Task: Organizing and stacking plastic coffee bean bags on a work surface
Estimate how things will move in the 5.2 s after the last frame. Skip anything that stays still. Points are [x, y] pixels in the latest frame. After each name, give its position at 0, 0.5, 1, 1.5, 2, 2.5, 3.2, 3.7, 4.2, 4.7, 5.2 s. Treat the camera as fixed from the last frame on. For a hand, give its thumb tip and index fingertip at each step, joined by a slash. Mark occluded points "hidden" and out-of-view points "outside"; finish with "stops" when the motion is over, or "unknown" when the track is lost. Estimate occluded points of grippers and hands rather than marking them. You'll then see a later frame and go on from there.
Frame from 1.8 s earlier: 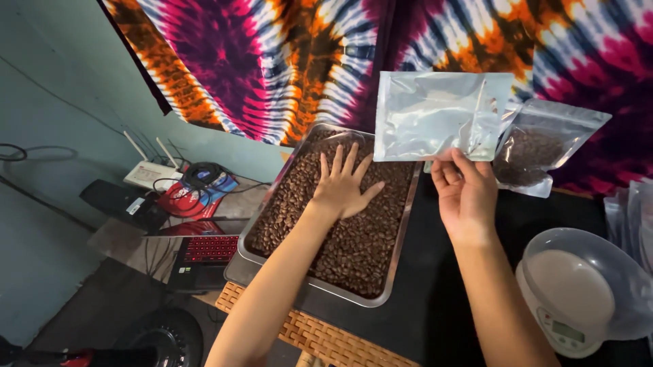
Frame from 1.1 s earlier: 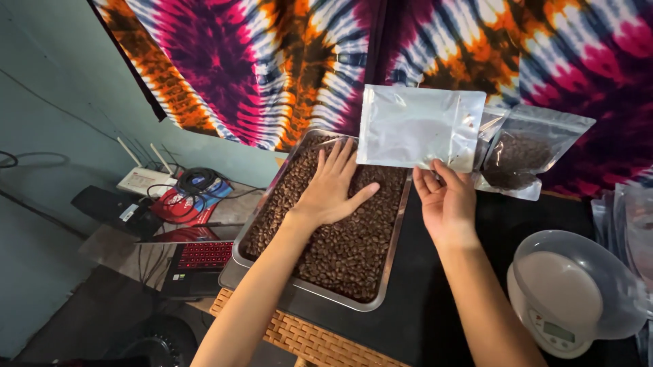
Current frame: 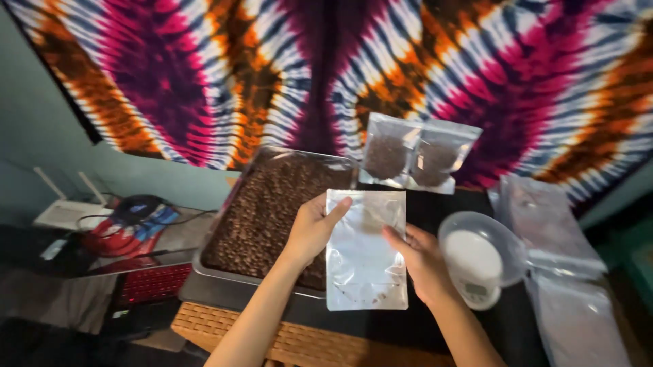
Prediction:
empty silver zip pouch: [366, 250] [460, 295] [600, 343] [586, 349] [589, 352] [589, 346] stops
white kitchen scale with clear bowl: [477, 260] [477, 260] [477, 260] [477, 260] [477, 260] [477, 260] [465, 234] [451, 209] stops
empty silver zip pouch: [546, 222] [546, 222] [546, 222] [546, 222] [546, 222] [546, 222] [546, 222] [546, 222] [546, 222] [553, 220] [530, 239]
left hand: [349, 198]/[355, 206] [427, 224]/[438, 238] [625, 347]/[567, 293] [588, 330]/[527, 299] [579, 331]/[534, 296] [479, 315]/[453, 274] [459, 281]/[429, 234] [447, 247]/[419, 213] [497, 270]/[477, 270] [537, 254]/[519, 240] [507, 235]/[480, 213]
right hand: [385, 230]/[376, 223] [489, 286]/[488, 284] [623, 340]/[629, 334] [600, 345]/[618, 334] [596, 340]/[620, 330] [540, 319]/[539, 304] [463, 276]/[480, 268] [447, 246]/[458, 241] [591, 231]/[605, 222] [594, 246]/[608, 247] [590, 256]/[597, 251]

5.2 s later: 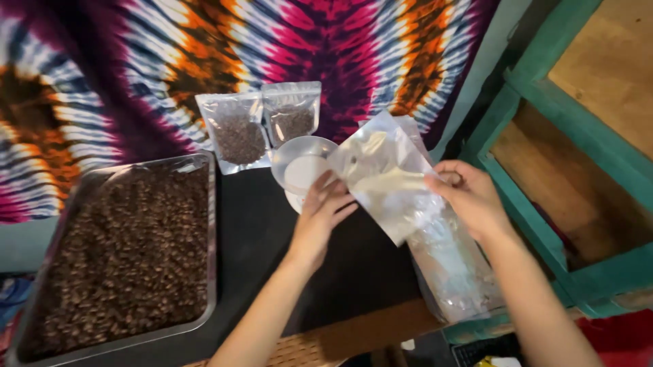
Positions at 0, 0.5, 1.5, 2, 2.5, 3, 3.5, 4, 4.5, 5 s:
empty silver zip pouch: [388, 178] [299, 234] [244, 234] [219, 246] [170, 222] [123, 212] [76, 179] [106, 167] [178, 191] [276, 260]
left hand: [345, 192]/[327, 174] [253, 239]/[253, 232] [246, 264]/[235, 256] [219, 257]/[218, 260] [85, 250]/[120, 238] [36, 206]/[37, 238] outside/[2, 217] [47, 180]/[37, 179] [124, 211]/[108, 194] [246, 236]/[245, 219]
right hand: [429, 180]/[434, 172] [349, 231]/[348, 223] [265, 226]/[288, 233] [264, 234]/[274, 225] [210, 225]/[218, 201] [179, 213]/[195, 218] [142, 205]/[150, 219] [160, 199]/[163, 197] [220, 186]/[242, 168] [296, 229]/[305, 215]

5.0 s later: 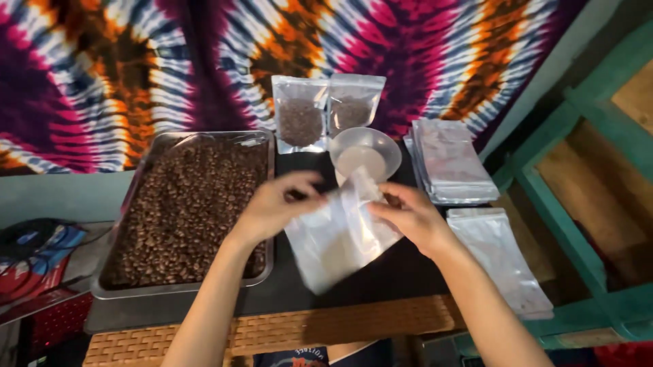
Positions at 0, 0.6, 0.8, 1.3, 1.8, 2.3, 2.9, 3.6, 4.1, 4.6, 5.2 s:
empty silver zip pouch: [342, 231] [472, 258] [511, 264] [489, 262] hidden hidden hidden hidden hidden hidden hidden
stack of empty silver pouches: [498, 265] [498, 265] [498, 265] [498, 265] [477, 247] [467, 235] [478, 226] [503, 242] [488, 251] [476, 256] [478, 256]
left hand: [324, 203]/[320, 189] [452, 246]/[442, 239] [466, 252]/[441, 236] [475, 252]/[447, 231] [479, 227]/[456, 222] [463, 242]/[438, 215] [465, 226]/[442, 204] [476, 262]/[461, 242] [454, 242]/[444, 232] [448, 244]/[418, 225] [435, 168]/[416, 177]
right hand: [365, 205]/[372, 195] [477, 216]/[495, 195] [515, 226]/[536, 207] [487, 232]/[508, 228] [500, 223]/[512, 212] [482, 230]/[509, 199] [493, 218]/[562, 185] [521, 240]/[523, 218] [518, 232]/[522, 221] [492, 247]/[511, 241] [471, 163]/[481, 169]

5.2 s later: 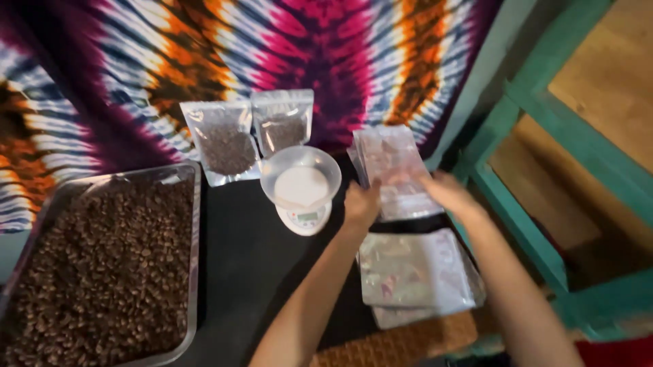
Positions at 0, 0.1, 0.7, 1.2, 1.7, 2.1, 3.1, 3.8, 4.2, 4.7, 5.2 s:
stack of empty silver pouches: [395, 173] [396, 173] [405, 144] [319, 212] [223, 324] [258, 324] [263, 341] [271, 338] stops
empty silver zip pouch: hidden hidden hidden hidden hidden hidden [296, 291] [320, 230] [299, 267] [398, 193] [420, 265]
left hand: [378, 179]/[362, 189] [383, 177]/[363, 187] [400, 145]/[378, 142] [305, 196]/[294, 191] [219, 339]/[225, 320] outside outside [197, 316]/[158, 250] [269, 278]/[252, 275] [342, 203]/[340, 181] [423, 286]/[402, 224]
right hand: [410, 172]/[424, 176] [402, 182]/[416, 181] [407, 155]/[425, 148] [374, 193]/[375, 189] [291, 326]/[296, 283] [319, 299]/[312, 256] [325, 261]/[321, 236] [348, 232]/[353, 207] [317, 258]/[314, 237] [473, 232]/[486, 215] [463, 268]/[465, 246]

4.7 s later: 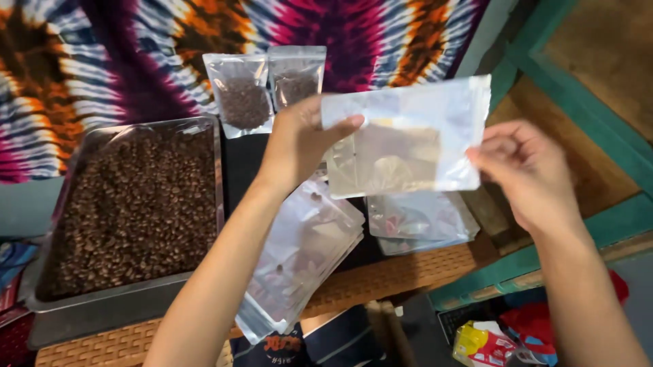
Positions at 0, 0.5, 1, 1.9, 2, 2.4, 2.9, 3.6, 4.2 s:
empty silver zip pouch: [404, 138] [420, 214] [425, 215] [431, 210] stops
empty silver zip pouch: [304, 250] [304, 250] [304, 250] [299, 238] [294, 239] [228, 208] [76, 174] [53, 162] [60, 147]
left hand: [362, 123]/[360, 108] [423, 217]/[405, 170] [423, 260]/[413, 191] [295, 215]/[291, 179] [294, 206]/[285, 173] [244, 166]/[241, 157] [82, 194]/[68, 198] [23, 149]/[27, 152] [55, 124]/[53, 134]
right hand: [470, 154]/[482, 139] [458, 208]/[461, 190] [454, 209]/[460, 197] [334, 207]/[338, 190] [328, 200]/[332, 189] [281, 164]/[282, 161] [161, 128]/[158, 117] [157, 182]/[170, 183] [147, 192]/[143, 187]

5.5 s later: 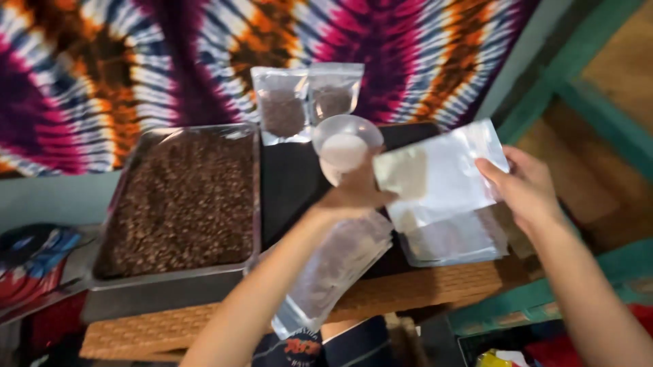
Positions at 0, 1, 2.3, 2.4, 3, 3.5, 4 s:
empty silver zip pouch: [441, 175] [456, 224] [459, 216] [457, 220] [460, 220] hidden hidden
empty silver zip pouch: [335, 259] [335, 259] [335, 259] [327, 256] [347, 240] [403, 198] [413, 199]
empty silver zip pouch: hidden hidden hidden hidden [297, 275] [319, 259] [319, 202]
left hand: [395, 197]/[382, 147] [451, 260]/[437, 187] [366, 204]/[355, 188] [358, 222]/[334, 203] [330, 203]/[330, 188] [305, 249]/[295, 232] [303, 180]/[303, 175]
right hand: [478, 161]/[483, 151] [470, 205]/[477, 177] [501, 218]/[512, 198] [496, 220]/[502, 201] [364, 227]/[374, 181] [446, 183]/[451, 178] [454, 173]/[456, 165]

